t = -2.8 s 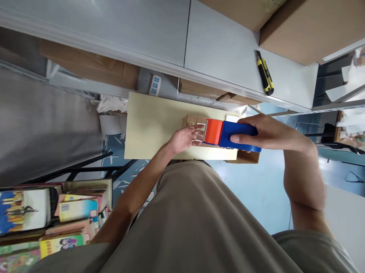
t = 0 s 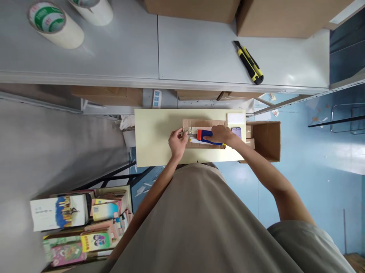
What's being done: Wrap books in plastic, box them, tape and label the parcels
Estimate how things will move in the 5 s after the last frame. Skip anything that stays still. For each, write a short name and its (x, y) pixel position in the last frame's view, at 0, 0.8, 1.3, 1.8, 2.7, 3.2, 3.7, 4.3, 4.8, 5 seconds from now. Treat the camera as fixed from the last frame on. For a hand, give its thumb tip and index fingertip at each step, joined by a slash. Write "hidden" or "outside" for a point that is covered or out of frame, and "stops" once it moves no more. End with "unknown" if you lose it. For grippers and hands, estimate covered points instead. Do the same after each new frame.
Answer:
orange and blue tape dispenser: (210, 136) (220, 136) (249, 135) (240, 139) (220, 51) (215, 54) stops
small cardboard parcel: (204, 134) (204, 134) (204, 134) (204, 134) (204, 134) (204, 135) (206, 135) (200, 128) (198, 131) (196, 129)
left hand: (187, 132)/(184, 129) (185, 133)/(185, 133) (186, 133)/(186, 133) (184, 134)/(184, 134) (217, 82)/(220, 58) (183, 133)/(180, 128) (184, 140)/(186, 141) (181, 135)/(181, 131) (173, 142)/(175, 138) (175, 128)/(175, 123)
right hand: (202, 140)/(213, 136) (211, 141)/(220, 136) (243, 139)/(252, 138) (235, 141)/(239, 141) (220, 63)/(223, 47) (222, 128)/(230, 117) (225, 136)/(225, 132) (223, 130)/(222, 129) (219, 144)/(216, 142) (233, 135)/(231, 133)

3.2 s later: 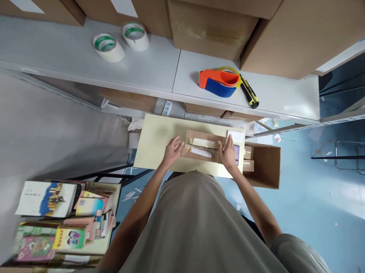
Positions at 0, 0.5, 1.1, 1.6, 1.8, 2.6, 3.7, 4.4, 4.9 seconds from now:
small cardboard parcel: (202, 146) (205, 148) (200, 139) (198, 142) stops
white shipping label: (236, 136) (236, 136) (236, 136) (236, 136) (236, 136) (236, 136) (237, 135) (251, 137) (252, 138)
left hand: (183, 141)/(182, 136) (183, 148)/(185, 149) (181, 142)/(182, 139) (173, 149)/(176, 145) (177, 136)/(179, 131) (227, 140)/(227, 140) (236, 134)/(237, 135) (238, 141)/(243, 137) (244, 142)/(243, 141)
right hand: (220, 141)/(229, 133) (222, 150)/(223, 148) (220, 145)/(220, 144) (216, 158)/(213, 156) (230, 151)/(229, 149) unknown

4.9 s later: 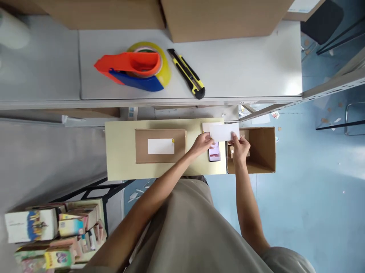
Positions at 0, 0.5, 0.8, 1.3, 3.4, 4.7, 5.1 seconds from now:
white shipping label: (224, 132) (182, 150) (152, 159) (118, 162) (109, 167) (156, 162) (154, 169)
left hand: (216, 139)/(215, 137) (168, 171)/(171, 169) (138, 183)/(143, 179) (97, 183)/(105, 179) unknown
right hand: (233, 132)/(232, 140) (193, 147)/(196, 153) (162, 156)/(172, 161) (129, 162)/(142, 158) (110, 167)/(123, 167) (168, 159)/(174, 161) (157, 176)/(161, 177)

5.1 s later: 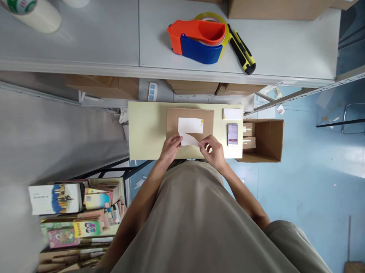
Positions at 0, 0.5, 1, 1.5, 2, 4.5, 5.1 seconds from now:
small cardboard parcel: (190, 125) (190, 125) (190, 125) (190, 125) (190, 125) (197, 138) (266, 152)
white shipping label: (190, 140) (190, 125) (191, 125) (189, 125) (185, 126) (213, 126) (299, 140)
left hand: (184, 137)/(181, 136) (178, 122)/(178, 123) (179, 122)/(180, 123) (180, 122)/(181, 123) (179, 123)/(181, 123) (189, 147)/(187, 145) (284, 159)/(278, 154)
right hand: (200, 143)/(201, 146) (202, 125)/(203, 129) (203, 125)/(203, 128) (196, 122)/(195, 124) (187, 122)/(185, 124) (233, 150)/(231, 144) (315, 163)/(307, 158)

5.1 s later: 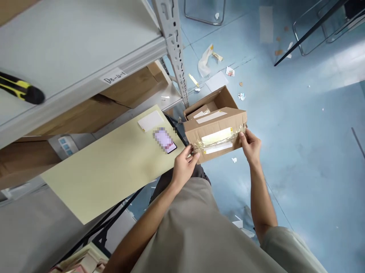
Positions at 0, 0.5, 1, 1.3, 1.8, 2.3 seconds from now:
small cardboard parcel: (216, 134) (205, 115) (207, 113) (207, 113) (207, 113) hidden
left hand: (198, 152)/(197, 146) (194, 124)/(192, 121) (169, 171)/(173, 165) (150, 189)/(157, 178) (65, 271)/(83, 245) outside
right hand: (240, 133)/(239, 127) (217, 109)/(218, 110) (189, 139)/(190, 139) (155, 159)/(160, 155) (76, 241)/(92, 225) outside/(63, 262)

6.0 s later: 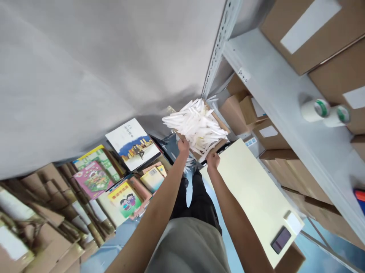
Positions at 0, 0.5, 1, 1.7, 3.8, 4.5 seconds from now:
cardboard box of white paper scraps: (197, 129) (236, 162) outside outside outside outside
left hand: (188, 137)/(189, 136) (198, 149)/(196, 155) (226, 229)/(219, 226) outside (167, 260)/(166, 260) outside/(147, 272)
right hand: (206, 150)/(203, 152) (244, 170)/(245, 179) (302, 269)/(290, 267) outside unknown

